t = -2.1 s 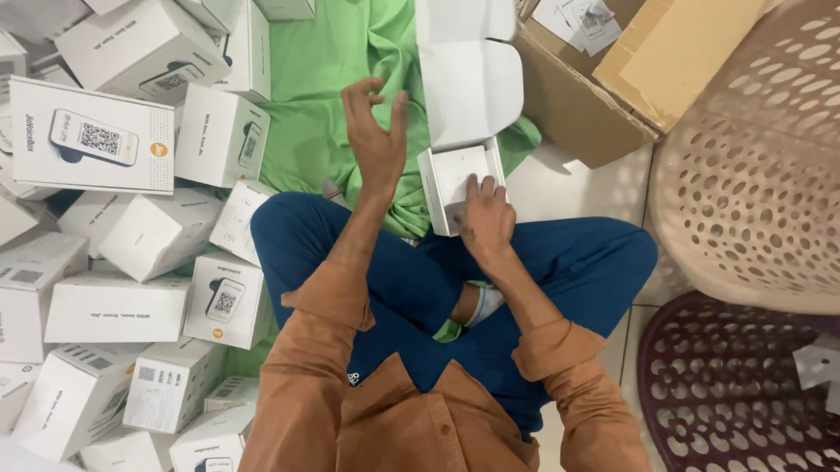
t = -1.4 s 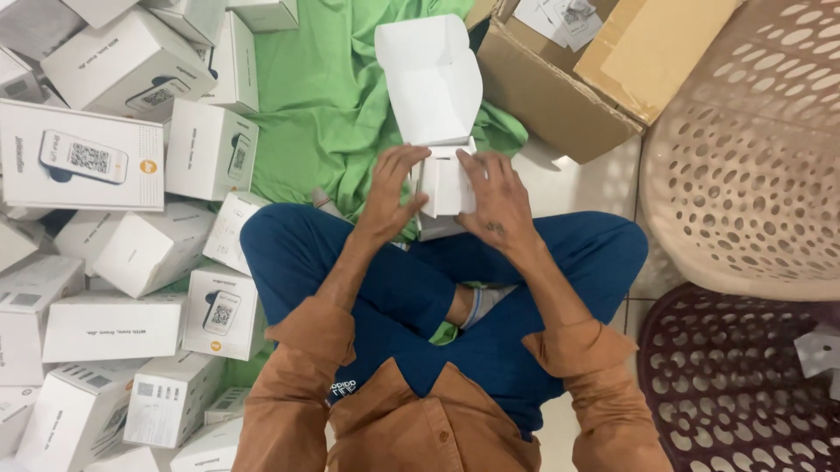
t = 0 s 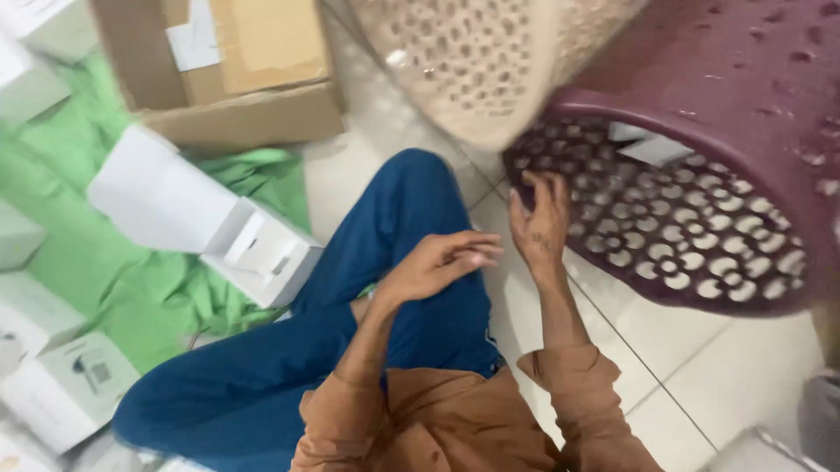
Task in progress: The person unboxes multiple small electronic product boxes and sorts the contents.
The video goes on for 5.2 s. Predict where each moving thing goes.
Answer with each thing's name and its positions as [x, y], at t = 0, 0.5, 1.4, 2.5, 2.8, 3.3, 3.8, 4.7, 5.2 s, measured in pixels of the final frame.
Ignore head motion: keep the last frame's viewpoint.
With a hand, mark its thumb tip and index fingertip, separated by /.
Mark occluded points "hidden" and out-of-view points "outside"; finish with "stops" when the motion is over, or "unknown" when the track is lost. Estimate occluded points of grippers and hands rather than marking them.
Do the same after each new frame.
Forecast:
white product box with hinged lid: [256, 249] [238, 255] [249, 225] [249, 225] [249, 225] [249, 225] [249, 225] [249, 225] [177, 215]
brown cardboard carton: [217, 68] [217, 68] [217, 68] [217, 68] [217, 68] [221, 20] [162, 14] outside [180, 16]
white folded cardboard insert: [265, 249] [234, 272] outside outside stops
white paper leaflets: hidden hidden [258, 204] [258, 235] [179, 99] outside stops
left hand: [473, 249]/[487, 230] [222, 285]/[199, 270] [471, 11]/outside [232, 257]/[229, 255] [124, 132]/[74, 80] [215, 69]/[181, 50] [157, 110]/[135, 103] [100, 162]/[63, 156] [53, 226]/[64, 212]
right hand: [510, 191]/[524, 173] [230, 268]/[200, 254] outside [249, 249]/[246, 242] [131, 115]/[100, 99] [231, 63]/outside outside [285, 49]/[313, 34] [142, 143]/[146, 162]

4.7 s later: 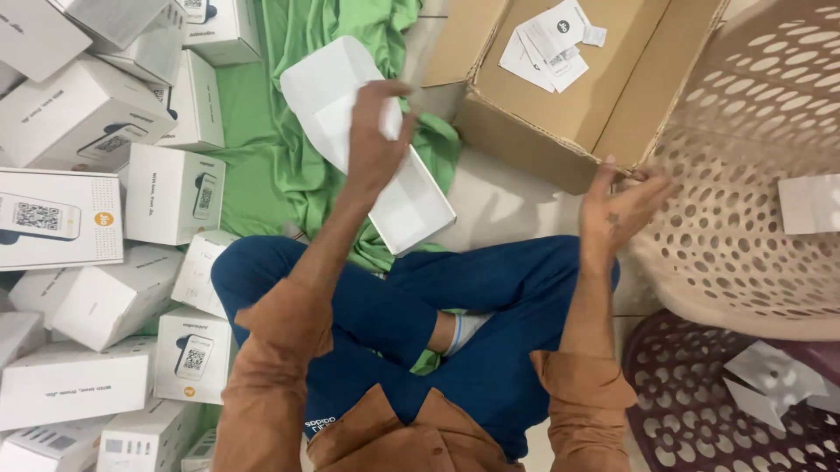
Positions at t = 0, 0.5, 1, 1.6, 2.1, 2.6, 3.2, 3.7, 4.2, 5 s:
white product box with hinged lid: [404, 197] [367, 165] [378, 212] [376, 170] [363, 130] outside outside outside outside hidden
white product box with hinged lid: [35, 33] [35, 33] [35, 33] [35, 33] [35, 33] [35, 33] [35, 33] outside [376, 208] [405, 202]
brown cardboard carton: [577, 81] [555, 52] stops
left hand: [406, 119]/[395, 99] [314, 119]/[314, 106] [350, 233]/[352, 187] [333, 192]/[327, 164] [336, 146]/[319, 123] outside [53, 26]/[39, 11] outside [298, 165]/[336, 159] [356, 209]/[354, 199]
right hand: [599, 159]/[626, 165] [420, 114]/[394, 118] [410, 208]/[399, 182] [415, 205]/[410, 166] [377, 162]/[379, 110] outside outside outside [385, 209]/[382, 168] [412, 214]/[391, 161]

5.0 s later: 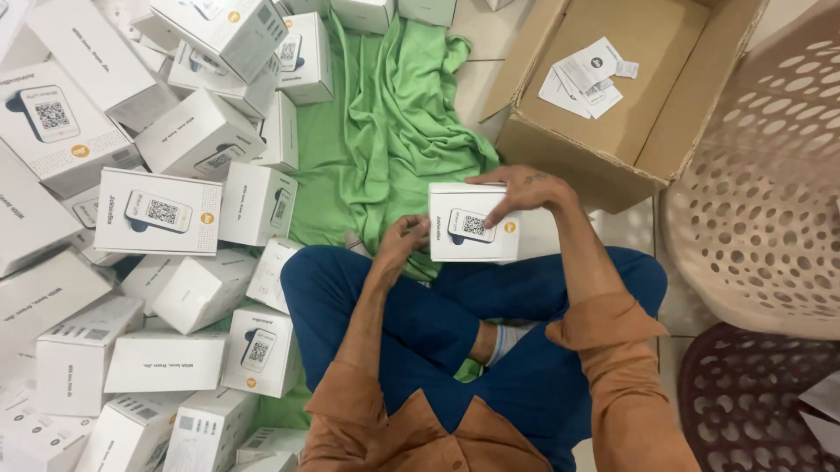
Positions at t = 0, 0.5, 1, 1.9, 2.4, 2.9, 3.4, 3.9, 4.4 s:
white product box with hinged lid: [474, 223] [449, 212] [448, 190] [443, 199] [457, 209] [457, 209] [457, 209] [443, 218] [455, 211]
white cardboard top insert: hidden hidden hidden [439, 207] [459, 224] [683, 412] outside stops
left hand: [432, 225]/[428, 217] [420, 215]/[416, 212] [434, 240]/[436, 216] [436, 240]/[430, 224] [442, 242]/[437, 209] [774, 423]/[778, 362] [829, 463]/outside [456, 245]/[456, 229] [432, 245]/[444, 220]
right hand: [489, 228]/[469, 180] [470, 196]/[455, 161] [480, 228]/[471, 192] [448, 212]/[442, 173] [484, 264]/[507, 199] outside/[780, 451] outside [507, 267]/[509, 248] [449, 232]/[446, 198]

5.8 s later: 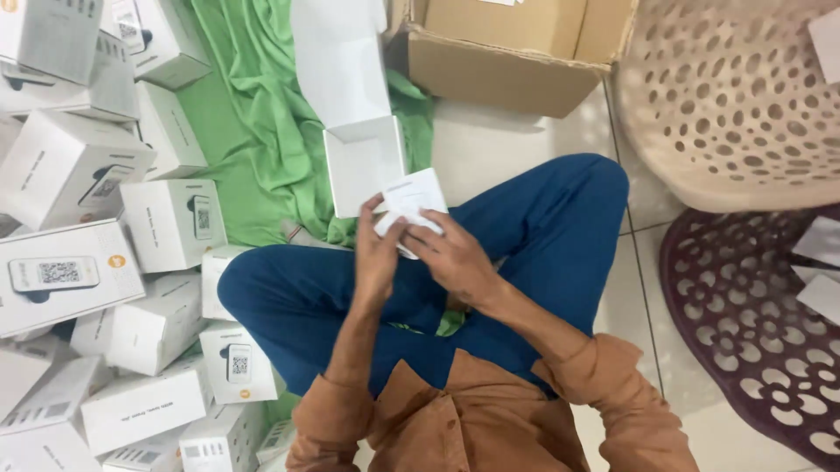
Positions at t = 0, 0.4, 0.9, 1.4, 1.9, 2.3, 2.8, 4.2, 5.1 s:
white product box with hinged lid: [364, 160] [364, 160] [364, 160] [344, 168] [343, 170] [355, 178] [373, 153] [361, 163] outside
white paper leaflets: [412, 206] [492, 85] hidden hidden hidden hidden hidden hidden outside
left hand: [401, 218]/[385, 192] [469, 93]/[473, 77] [357, 38]/[335, 9] [308, 142]/[302, 111] [301, 146]/[289, 125] [326, 178]/[308, 154] [307, 186]/[307, 153] [336, 199]/[307, 144] outside
right hand: [424, 251]/[401, 232] [491, 131]/[476, 93] [449, 79]/[460, 33] [354, 142]/[372, 106] [365, 132]/[354, 105] [393, 185]/[385, 139] [416, 219]/[390, 141] [391, 187]/[385, 127] outside

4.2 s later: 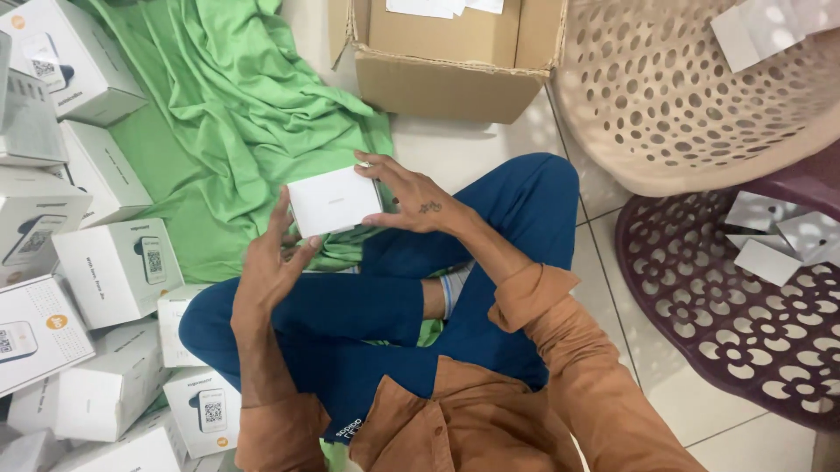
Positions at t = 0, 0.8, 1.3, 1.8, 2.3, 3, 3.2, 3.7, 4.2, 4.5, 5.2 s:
white product box with hinged lid: [335, 201] outside outside stops
white product box with hinged lid: outside outside outside outside [78, 85] [363, 213] [355, 216] [351, 206] [342, 184] [342, 187] [334, 191]
white cardboard top insert: hidden hidden hidden hidden hidden hidden hidden hidden [355, 183] [355, 183] [336, 200]
left hand: [313, 238]/[280, 186] [219, 15]/outside [23, 20]/[21, 24] unknown
right hand: [368, 222]/[359, 166] [277, 8]/outside [89, 52]/outside outside/[55, 42] [131, 87]/[135, 70] [377, 142]/[381, 147] [349, 172]/[351, 156] [386, 275]/[349, 227] [368, 100]/[352, 84] [363, 113]/[341, 83] [355, 207]/[326, 161]

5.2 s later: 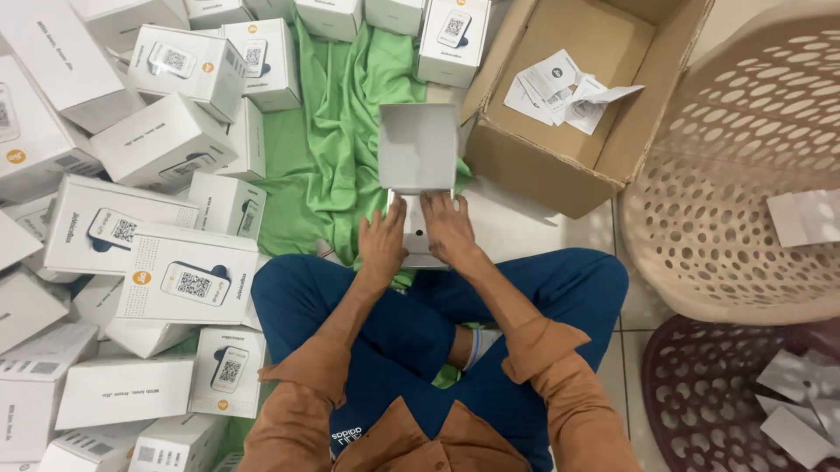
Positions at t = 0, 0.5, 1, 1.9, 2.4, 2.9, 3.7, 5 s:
white product box with hinged lid: [420, 220] [419, 213] [419, 213] [419, 213] [405, 217] [443, 211] stops
white cardboard top insert: [417, 228] [407, 215] [464, 253] outside stops
white folded cardboard insert: hidden hidden hidden [428, 237] [406, 213] [432, 225] hidden outside
white paper leaflets: hidden hidden hidden hidden hidden hidden [489, 233] [538, 168]
left hand: [406, 254]/[405, 201] [403, 251]/[390, 188] [457, 242]/[459, 212] [781, 461]/[794, 411] [399, 248]/[399, 233] [427, 243]/[405, 226] [644, 247]/[651, 231] [501, 175]/[515, 155]
right hand: [431, 240]/[424, 193] [423, 228]/[409, 199] [502, 295]/[532, 209] [793, 461]/outside [418, 236]/[411, 215] [430, 240]/[436, 211] [700, 241]/[726, 235] [535, 180]/[538, 143]

